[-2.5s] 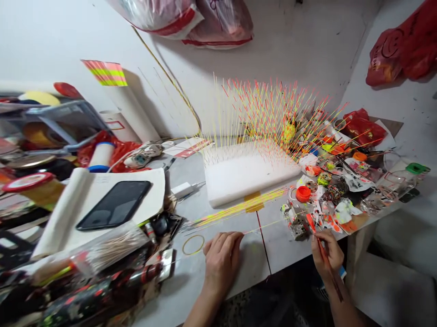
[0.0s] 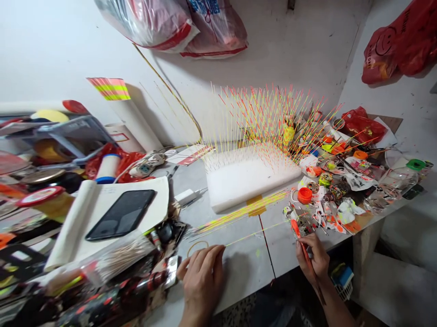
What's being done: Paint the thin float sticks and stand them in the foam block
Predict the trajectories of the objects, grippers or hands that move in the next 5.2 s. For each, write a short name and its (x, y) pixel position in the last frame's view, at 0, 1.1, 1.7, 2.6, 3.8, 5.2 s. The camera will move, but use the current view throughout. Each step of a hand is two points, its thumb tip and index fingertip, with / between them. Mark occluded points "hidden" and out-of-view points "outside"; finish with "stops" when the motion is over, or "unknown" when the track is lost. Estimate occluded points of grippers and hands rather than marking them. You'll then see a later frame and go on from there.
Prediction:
orange-tipped paintbrush: (308, 261) (301, 266) (296, 263) (287, 269) (276, 273) (258, 290)
right hand: (301, 243)/(299, 242) (294, 249)/(292, 248) (290, 245)/(287, 244) (281, 251)/(277, 250) (272, 257)/(268, 256) (254, 277)/(248, 278)

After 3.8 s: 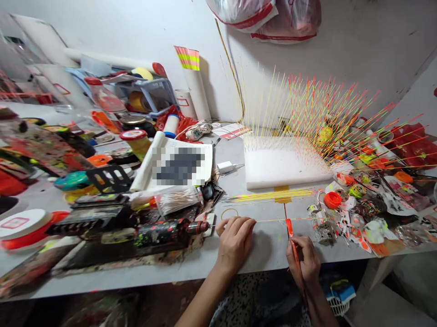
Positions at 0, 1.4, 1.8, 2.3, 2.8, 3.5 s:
orange-tipped paintbrush: (296, 260) (279, 267) (273, 263) (275, 268) (339, 236) (354, 197)
left hand: (251, 223)/(256, 224) (248, 225)/(255, 225) (248, 226)/(256, 226) (247, 225)/(255, 226) (237, 225)/(244, 224) (240, 224)/(244, 222)
right hand: (294, 244)/(291, 242) (276, 256)/(273, 254) (271, 249)/(267, 247) (272, 256)/(268, 254) (333, 230)/(334, 227) (338, 191)/(343, 197)

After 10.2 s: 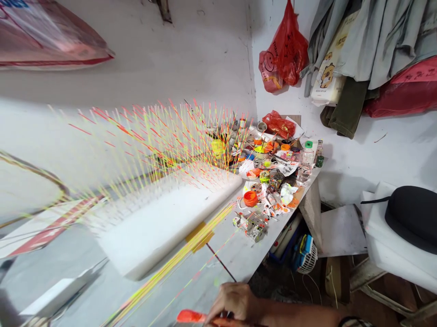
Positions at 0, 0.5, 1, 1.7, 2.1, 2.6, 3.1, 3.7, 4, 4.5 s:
orange-tipped paintbrush: (215, 321) (234, 322) outside outside outside outside outside outside outside outside
thin float stick: hidden (187, 292) (182, 298) (184, 296) (182, 295) (179, 300) (177, 303) (170, 309) (168, 314) (169, 313)
right hand: outside/(208, 323) (219, 322)/outside outside outside outside outside outside outside outside outside

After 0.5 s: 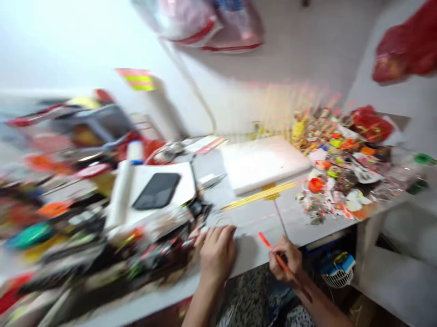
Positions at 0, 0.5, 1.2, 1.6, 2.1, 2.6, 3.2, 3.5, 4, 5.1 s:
orange-tipped paintbrush: (282, 263) (260, 264) (257, 261) (258, 259) (246, 269) (246, 268) (244, 275) (240, 275) (244, 268) (233, 272)
thin float stick: (258, 221) (256, 222) (258, 222) (257, 220) (255, 222) (254, 223) (250, 224) (248, 225) (249, 225) (245, 228)
left hand: (228, 234)/(234, 232) (224, 237)/(231, 234) (224, 237)/(231, 234) (223, 238)/(231, 234) (218, 240)/(228, 235) (217, 240)/(228, 235) (212, 242)/(221, 237) (210, 243)/(219, 237) (212, 243)/(221, 236) (208, 246)/(216, 239)
right hand: (272, 255)/(271, 257) (256, 254)/(251, 253) (254, 250)/(249, 248) (255, 250)/(250, 249) (244, 259)/(237, 260) (243, 255)/(237, 254) (241, 265)/(233, 267) (239, 264)/(231, 265) (241, 257)/(236, 256) (231, 264)/(224, 263)

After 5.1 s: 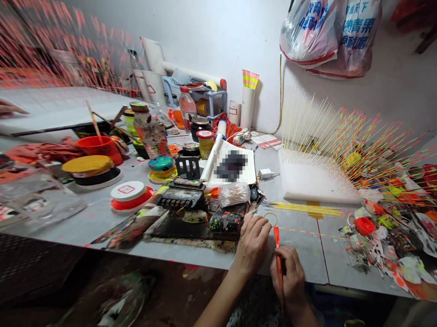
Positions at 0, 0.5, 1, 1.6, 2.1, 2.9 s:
orange-tipped paintbrush: (279, 267) (293, 274) (292, 271) (295, 271) (294, 271) (290, 284)
right hand: (279, 258)/(274, 254) (290, 267)/(286, 262) (288, 261)/(285, 255) (290, 261)/(288, 256) (290, 263)/(287, 258) (288, 280)/(285, 279)

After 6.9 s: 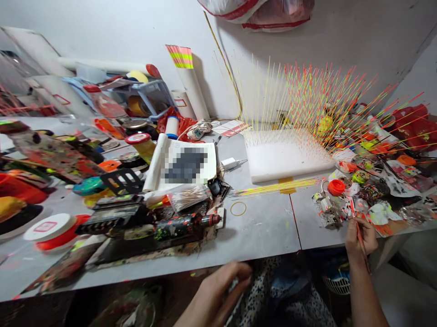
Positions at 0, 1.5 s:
orange-tipped paintbrush: (361, 236) (352, 183)
left hand: (249, 265)/(252, 265) (266, 185)/(266, 188)
right hand: (352, 221)/(353, 221) (341, 183)/(339, 184)

